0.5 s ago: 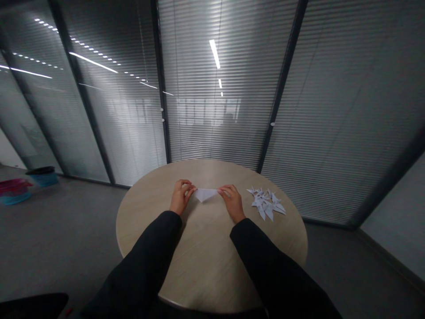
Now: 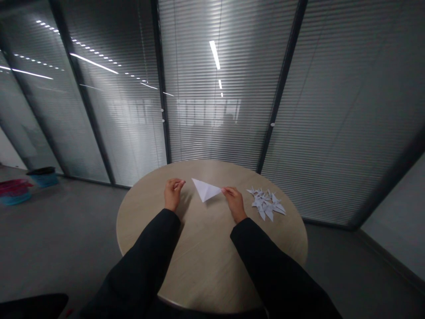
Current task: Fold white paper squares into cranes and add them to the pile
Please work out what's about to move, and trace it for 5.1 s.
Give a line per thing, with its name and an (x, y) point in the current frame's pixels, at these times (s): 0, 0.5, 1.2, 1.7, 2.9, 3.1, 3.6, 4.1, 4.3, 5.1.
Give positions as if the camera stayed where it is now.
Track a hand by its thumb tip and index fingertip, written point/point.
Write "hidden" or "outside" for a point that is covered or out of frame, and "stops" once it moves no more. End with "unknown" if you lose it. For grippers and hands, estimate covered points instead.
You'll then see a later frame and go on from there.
white paper square: (205, 191) (202, 192) (197, 196) (201, 197) (205, 188) (206, 189) (205, 194) (207, 196) stops
left hand: (182, 181)/(183, 183) (195, 190)/(200, 182) (198, 188)/(200, 190) (202, 193)/(202, 195) (199, 191)/(199, 192) (200, 192)/(199, 193) (205, 197)/(197, 187) (206, 198)/(203, 190) (206, 197)/(202, 191) (205, 195)/(202, 191)
right hand: (222, 189)/(222, 190) (215, 197)/(215, 197) (209, 197)/(207, 198) (209, 197)/(209, 198) (215, 193)/(214, 192) (214, 193)/(214, 196) (211, 196)/(219, 186) (211, 196)/(213, 191) stops

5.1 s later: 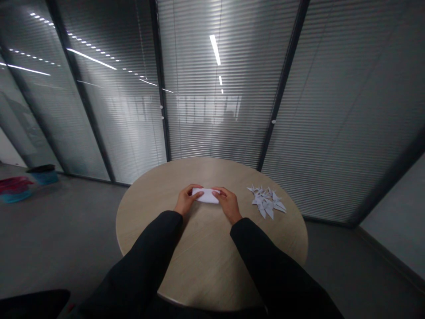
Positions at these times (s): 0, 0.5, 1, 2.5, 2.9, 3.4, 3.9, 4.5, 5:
left hand: (204, 193)/(202, 189) (204, 194)/(200, 187) (204, 195)/(202, 190) (209, 200)/(201, 184) (204, 195)/(199, 190) (203, 192)/(202, 195) (200, 190)/(200, 192) (198, 187)/(198, 191) (206, 193)/(205, 198)
right hand: (212, 192)/(211, 190) (213, 191)/(211, 191) (213, 192)/(211, 192) (212, 192)/(212, 192) (210, 194)/(211, 195) (208, 196)/(210, 196) (207, 198)/(208, 198) (205, 201)/(206, 200) (210, 194)/(212, 194)

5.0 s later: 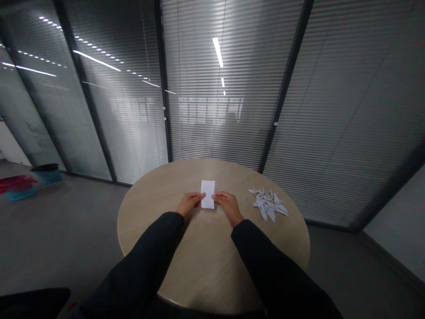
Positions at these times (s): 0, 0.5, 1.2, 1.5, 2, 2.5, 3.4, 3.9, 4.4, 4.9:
white paper square: (208, 194) (208, 194) (209, 192) (207, 194) (199, 196) (206, 198) (210, 204) (210, 203) (209, 198) (206, 197)
left hand: (207, 194)/(207, 200) (209, 195)/(206, 202) (208, 195)/(201, 204) (203, 189)/(205, 199) (199, 190)/(198, 195) (204, 191)/(209, 198) (214, 209)/(212, 207) (210, 206)/(211, 203) (209, 198)/(206, 195) (205, 192)/(204, 193)
right hand: (212, 196)/(213, 196) (212, 195)/(214, 196) (211, 195)/(214, 196) (211, 195)/(213, 197) (202, 211)/(199, 200) (210, 197)/(208, 196) (209, 196)/(208, 198) (211, 195)/(210, 197) (214, 193)/(214, 194) (214, 193)/(214, 195)

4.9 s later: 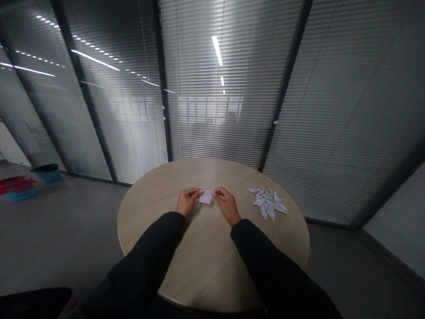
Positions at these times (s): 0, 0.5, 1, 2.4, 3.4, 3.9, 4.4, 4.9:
right hand: (213, 193)/(213, 194) (210, 195)/(210, 197) (208, 197)/(208, 199) (210, 195)/(209, 196) (209, 197)/(208, 198) (211, 196)/(210, 198) (212, 196)/(210, 195) (210, 200)/(200, 196)

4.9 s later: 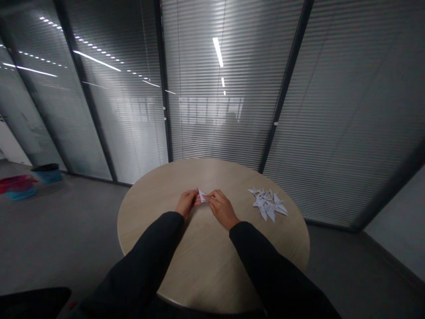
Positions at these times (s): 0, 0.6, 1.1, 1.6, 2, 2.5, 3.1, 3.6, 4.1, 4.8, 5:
left hand: (201, 189)/(201, 195) (205, 192)/(201, 194) (199, 189)/(198, 195) (198, 188)/(196, 197) (200, 189)/(199, 195) (202, 189)/(204, 189) (203, 191)/(203, 194) (208, 199)/(207, 194) (206, 197)/(206, 191) (203, 192)/(204, 192) (202, 192)/(203, 191)
right hand: (210, 201)/(200, 197) (207, 199)/(207, 199) (203, 200)/(204, 203) (200, 203)/(203, 206) (200, 207)/(203, 205) (208, 197)/(205, 198) (208, 197)/(205, 199) (213, 193)/(215, 192) (210, 196)/(210, 191) stops

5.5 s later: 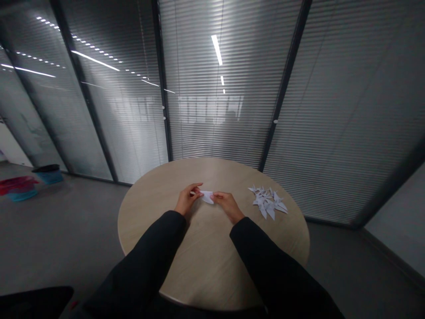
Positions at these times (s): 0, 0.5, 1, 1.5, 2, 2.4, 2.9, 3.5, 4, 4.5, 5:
left hand: (203, 194)/(203, 185) (208, 195)/(208, 191) (205, 194)/(205, 191) (207, 195)/(207, 192) (206, 197)/(207, 197) (205, 195)/(204, 195) (198, 186)/(202, 193) (208, 198)/(207, 195) (205, 194)/(202, 195) (195, 187)/(193, 190) (206, 194)/(207, 192)
right hand: (210, 196)/(209, 197) (208, 199)/(211, 200) (212, 193)/(214, 194) (216, 193)/(218, 190) (212, 193)/(214, 190) (212, 198)/(211, 194) (218, 194)/(212, 196) (210, 197)/(209, 198) (212, 196)/(212, 197) (218, 192)/(218, 192) (216, 192)/(216, 191)

